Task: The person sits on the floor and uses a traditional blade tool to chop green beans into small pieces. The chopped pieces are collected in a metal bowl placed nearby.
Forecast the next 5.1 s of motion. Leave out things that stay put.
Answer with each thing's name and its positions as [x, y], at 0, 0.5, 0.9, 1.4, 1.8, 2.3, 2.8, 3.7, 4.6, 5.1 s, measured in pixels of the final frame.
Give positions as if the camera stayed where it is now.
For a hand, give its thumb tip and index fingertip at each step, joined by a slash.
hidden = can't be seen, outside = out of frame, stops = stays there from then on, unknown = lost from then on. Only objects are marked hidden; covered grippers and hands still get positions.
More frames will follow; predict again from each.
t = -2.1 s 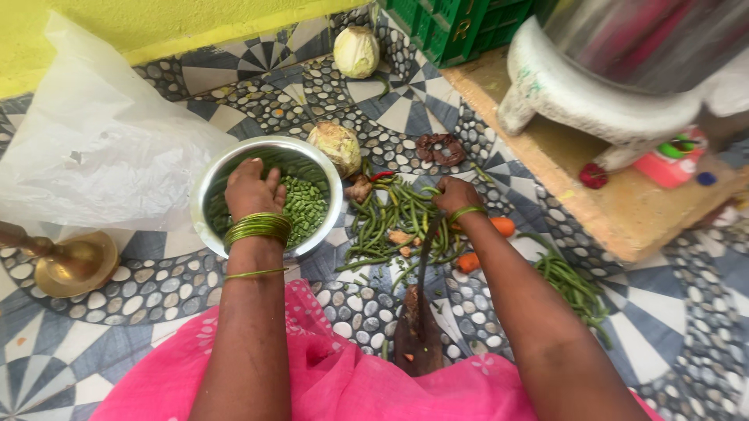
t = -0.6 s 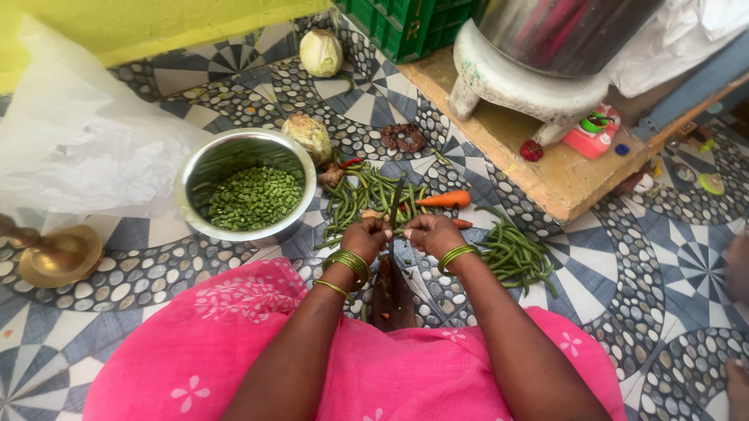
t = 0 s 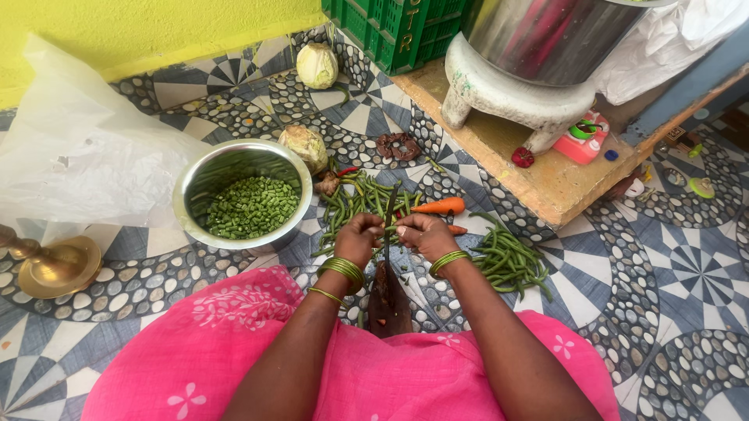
left hand: [376, 229]/[380, 222] [383, 237]/[383, 237] [385, 228]/[384, 227] [376, 224]/[380, 224] [383, 238]/[382, 238] [388, 226]/[385, 229] [381, 231]/[382, 229] [386, 224]/[385, 225] [383, 230]/[386, 225] [390, 232]/[388, 232]

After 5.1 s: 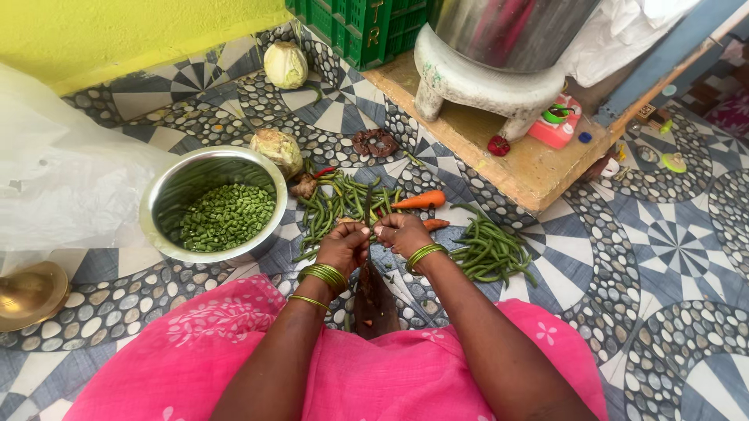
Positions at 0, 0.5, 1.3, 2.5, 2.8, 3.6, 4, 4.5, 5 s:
green bean: hidden hidden hidden [385, 195] [373, 236] [366, 235] [370, 236] [370, 232] [372, 243]
left hand: [365, 229]/[363, 230] [333, 231]/[338, 229] [303, 217]/[309, 220] [351, 214]/[351, 216] [360, 229]/[360, 227] [355, 228]/[352, 233] [363, 236]/[362, 237] [359, 227]/[360, 226] [357, 242]/[359, 243]
right hand: [375, 229]/[375, 231] [380, 227]/[376, 221] [360, 213]/[361, 210] [390, 196]/[391, 194] [383, 232]/[380, 227] [379, 235]/[374, 228] [375, 236]/[374, 232] [377, 231]/[373, 226] [381, 239]/[378, 240]

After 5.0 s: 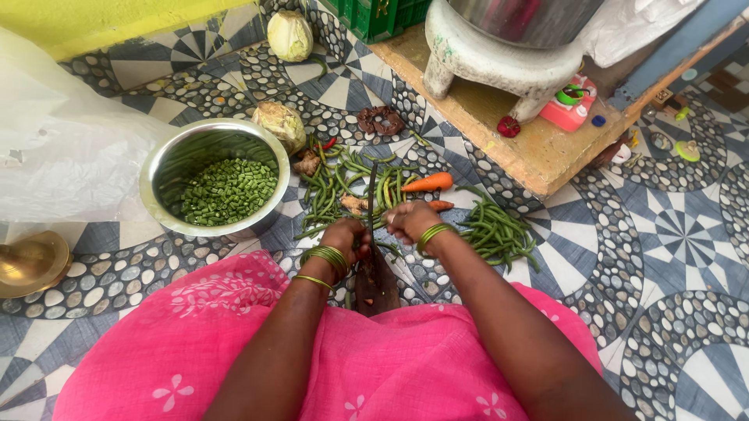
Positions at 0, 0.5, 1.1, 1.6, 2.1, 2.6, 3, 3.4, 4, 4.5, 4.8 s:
left hand: [362, 222]/[365, 224] [368, 213]/[367, 215] [366, 209]/[365, 208] [357, 202]/[361, 207] [365, 218]/[365, 218] [365, 208]/[365, 207] [357, 216]/[361, 216] [371, 216]/[369, 214] [228, 165]/[234, 155] [164, 134]/[161, 127] [293, 151]/[299, 165]
right hand: [387, 219]/[384, 220] [378, 216]/[379, 216] [382, 210]/[379, 208] [384, 209]/[380, 205] [381, 221]/[381, 220] [377, 209]/[378, 210] [379, 217]/[383, 219] [377, 216]/[378, 216] [358, 180]/[356, 177] [331, 169]/[338, 170] [398, 180]/[393, 182]

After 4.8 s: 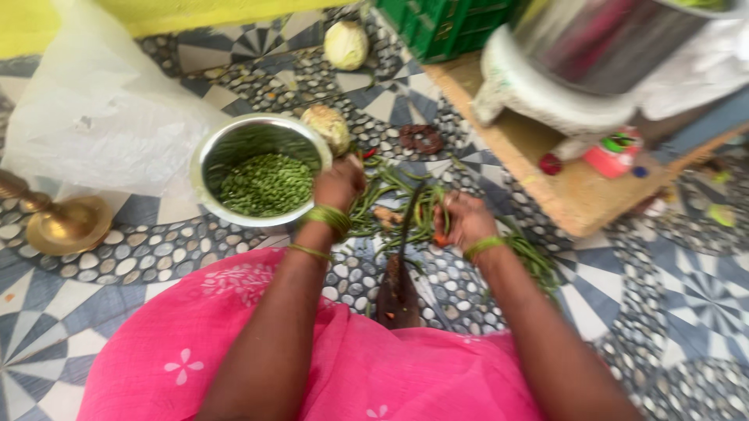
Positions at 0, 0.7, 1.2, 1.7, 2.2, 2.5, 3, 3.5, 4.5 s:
green bean: [445, 218] [428, 235] [421, 235] [419, 227] [418, 234] [419, 226] [419, 224] [414, 234] [426, 225]
left hand: [350, 155]/[352, 170] [412, 226]/[410, 227] [410, 234]/[411, 237] [411, 224]/[408, 222] [405, 229]/[403, 226] [411, 222]/[410, 222] [400, 219]/[406, 218] [408, 230]/[407, 229] [416, 219]/[419, 216]
right hand: [448, 198]/[442, 200] [427, 224]/[424, 224] [424, 235]/[426, 234] [425, 227]/[422, 226] [426, 230]/[422, 228] [425, 228]/[423, 224] [428, 225]/[424, 220] [417, 235]/[418, 234] [435, 223]/[428, 217]

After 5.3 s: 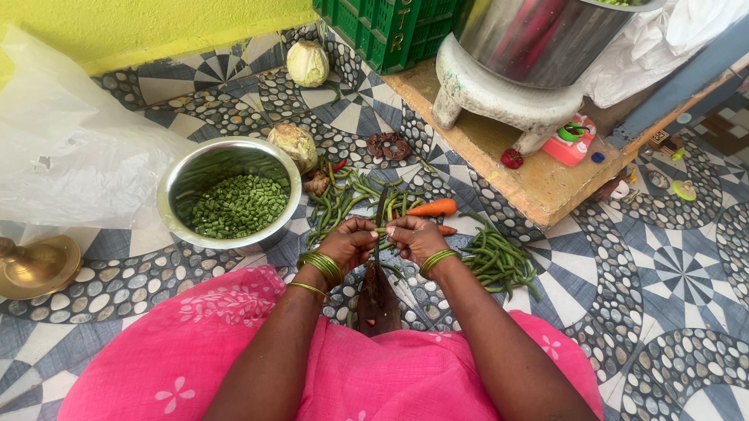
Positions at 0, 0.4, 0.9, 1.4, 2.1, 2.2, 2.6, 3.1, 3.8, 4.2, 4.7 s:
green bean: [382, 230] [381, 245] [381, 232] [384, 233] [379, 230] [380, 232] [380, 255] [380, 239] hidden hidden hidden
knobby ginger piece: [317, 182] [317, 182] [317, 182] [317, 182] [317, 182] [317, 182] [317, 182] [317, 182] [317, 182] [304, 171] [337, 153]
left hand: [375, 234]/[372, 228] [374, 242]/[370, 241] [370, 228]/[371, 227] [363, 229]/[370, 231] [366, 231]/[368, 234] [370, 228]/[370, 230] [371, 245]/[369, 245] [376, 235]/[373, 236] [272, 185]/[272, 184] [236, 153]/[225, 150] [240, 152]/[235, 150]
right hand: [389, 229]/[389, 228] [385, 246]/[387, 244] [388, 230]/[386, 228] [392, 232]/[386, 231] [389, 231]/[385, 229] [387, 231]/[385, 229] [384, 255]/[383, 252] [382, 240]/[382, 238] [412, 213]/[408, 204] [321, 174]/[314, 166] [322, 185]/[310, 186]

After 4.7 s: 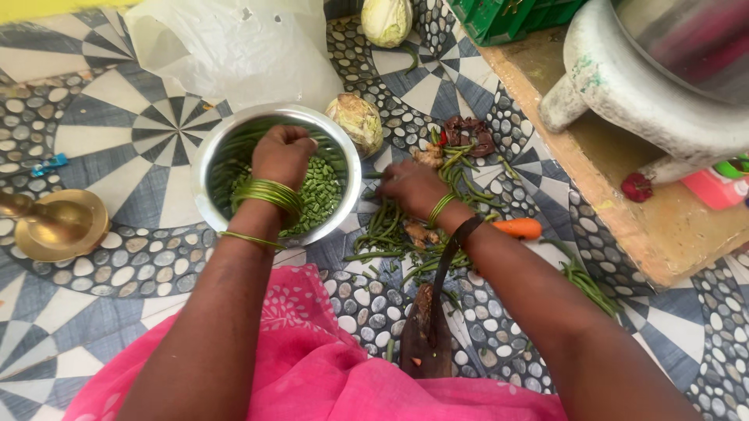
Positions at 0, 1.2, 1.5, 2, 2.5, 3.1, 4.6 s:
curved green bean: hidden [480, 256] [485, 267] [477, 279] [479, 273] [470, 288] [487, 265]
knobby ginger piece: [428, 157] [439, 169] stops
left hand: [313, 141]/[306, 135] [468, 270]/[465, 265] [468, 266]/[464, 261] [465, 281]/[461, 277] [465, 277]/[460, 271] [454, 288]/[452, 282] [478, 267]/[476, 263]
right hand: [399, 190]/[385, 189] [487, 283]/[480, 274] [495, 282]/[494, 270] [488, 287]/[485, 279] [490, 283]/[489, 277] [483, 290]/[473, 285] [500, 268]/[495, 261]

